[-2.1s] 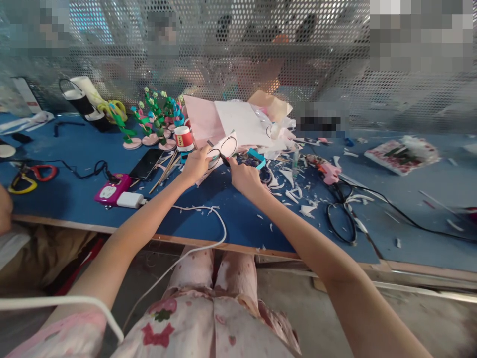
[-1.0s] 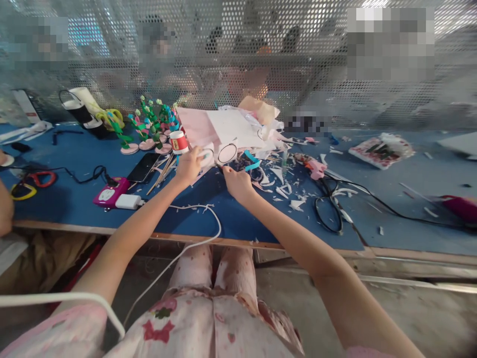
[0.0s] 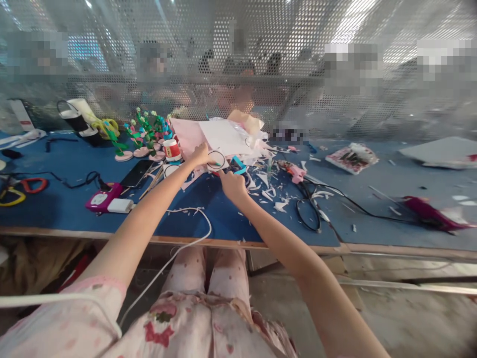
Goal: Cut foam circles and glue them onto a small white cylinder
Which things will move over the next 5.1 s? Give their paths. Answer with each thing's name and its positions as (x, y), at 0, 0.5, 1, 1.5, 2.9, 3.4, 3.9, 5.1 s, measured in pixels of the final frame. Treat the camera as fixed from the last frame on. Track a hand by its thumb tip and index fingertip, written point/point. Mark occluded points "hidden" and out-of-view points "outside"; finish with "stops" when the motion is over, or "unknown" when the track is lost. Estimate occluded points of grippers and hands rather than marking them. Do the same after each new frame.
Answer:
red and black utility knife: (216, 173) (228, 163) (239, 159) (236, 162) (214, 171) (214, 169) (210, 168) (250, 149)
white foam piece with black circle: (215, 159) (182, 131) (214, 161) (204, 163) (201, 160) (202, 161) (203, 162) (219, 171)
left hand: (214, 163)/(210, 147) (180, 137)/(174, 135) (217, 165)/(212, 157) (210, 172)/(211, 171) (207, 178)/(209, 166) unknown
right hand: (225, 178)/(222, 174) (233, 169)/(232, 164) (219, 162)/(231, 170) (229, 162)/(231, 163) (219, 173)/(220, 163) (220, 173)/(219, 163) (214, 172)/(216, 160) (250, 153)/(255, 152)

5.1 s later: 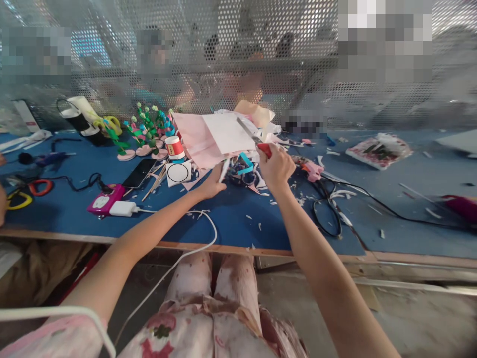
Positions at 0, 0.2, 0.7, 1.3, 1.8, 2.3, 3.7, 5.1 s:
red and black utility knife: (259, 144) (262, 144) (228, 164) (227, 169) (228, 172) (228, 171) (224, 171) (217, 167)
white foam piece with black circle: (224, 169) (212, 161) (209, 161) (208, 162) (213, 167) (209, 163) hidden hidden
left hand: (227, 188)/(230, 168) (217, 168)/(217, 161) (216, 172)/(215, 157) (216, 176)/(219, 159) (216, 183)/(221, 163) (217, 168)/(215, 158) unknown
right hand: (259, 148)/(264, 147) (261, 146)/(258, 156) (230, 156)/(225, 175) (230, 163)/(227, 179) (229, 161)/(231, 179) (229, 164)/(228, 178) (226, 164)/(224, 181) (218, 157)/(216, 178)

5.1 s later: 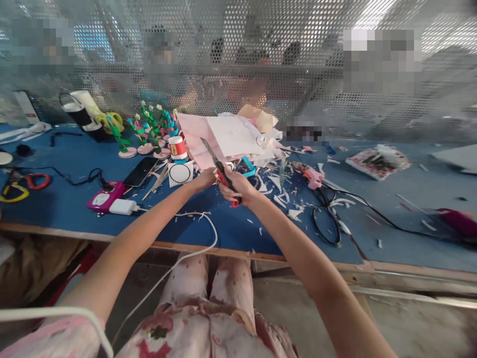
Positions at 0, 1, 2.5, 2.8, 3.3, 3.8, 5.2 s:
red and black utility knife: (221, 169) (240, 161) (239, 164) (239, 163) (236, 163) (232, 165) (257, 152)
white foam piece with black circle: hidden (221, 166) (223, 181) (221, 180) (219, 182) (221, 187) (228, 161)
right hand: (222, 160)/(219, 180) (230, 167)/(229, 170) (226, 169)/(234, 173) (225, 168)/(233, 173) (219, 171)/(231, 174) (218, 177)/(229, 177) (240, 162)/(243, 160)

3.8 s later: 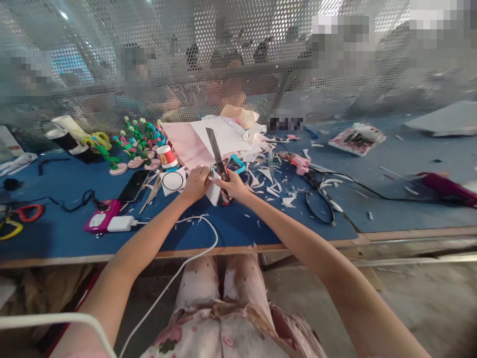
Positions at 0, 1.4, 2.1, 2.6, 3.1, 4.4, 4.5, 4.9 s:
red and black utility knife: (221, 166) (241, 150) (242, 151) (247, 150) (228, 168) (221, 174) stops
white foam piece with black circle: (214, 189) (217, 163) (218, 166) (209, 160) (206, 162) (199, 162) (196, 161) (200, 162)
left hand: (207, 177)/(210, 177) (207, 166)/(210, 165) (217, 176)/(206, 159) (209, 167)/(200, 164) (209, 168)/(200, 162) stops
right hand: (209, 180)/(220, 178) (227, 162)/(230, 160) (224, 167)/(226, 151) (235, 151)/(238, 158) (227, 163)/(228, 177) (220, 170)/(226, 181) stops

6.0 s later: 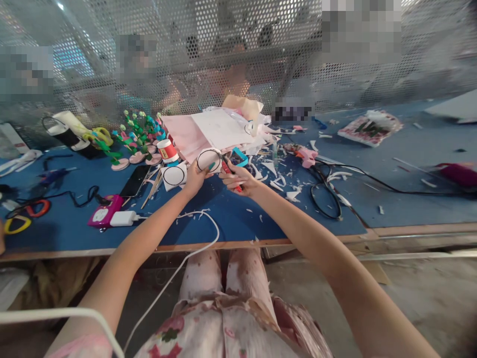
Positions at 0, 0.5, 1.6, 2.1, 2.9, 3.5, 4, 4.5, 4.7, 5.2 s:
red and black utility knife: (226, 166) (223, 171) (228, 170) (224, 171) (218, 173) (227, 169) stops
right hand: (225, 161)/(232, 172) (223, 163)/(227, 175) (226, 160)/(228, 172) (224, 160)/(226, 176) (219, 162)/(218, 174) (226, 159)/(228, 174) stops

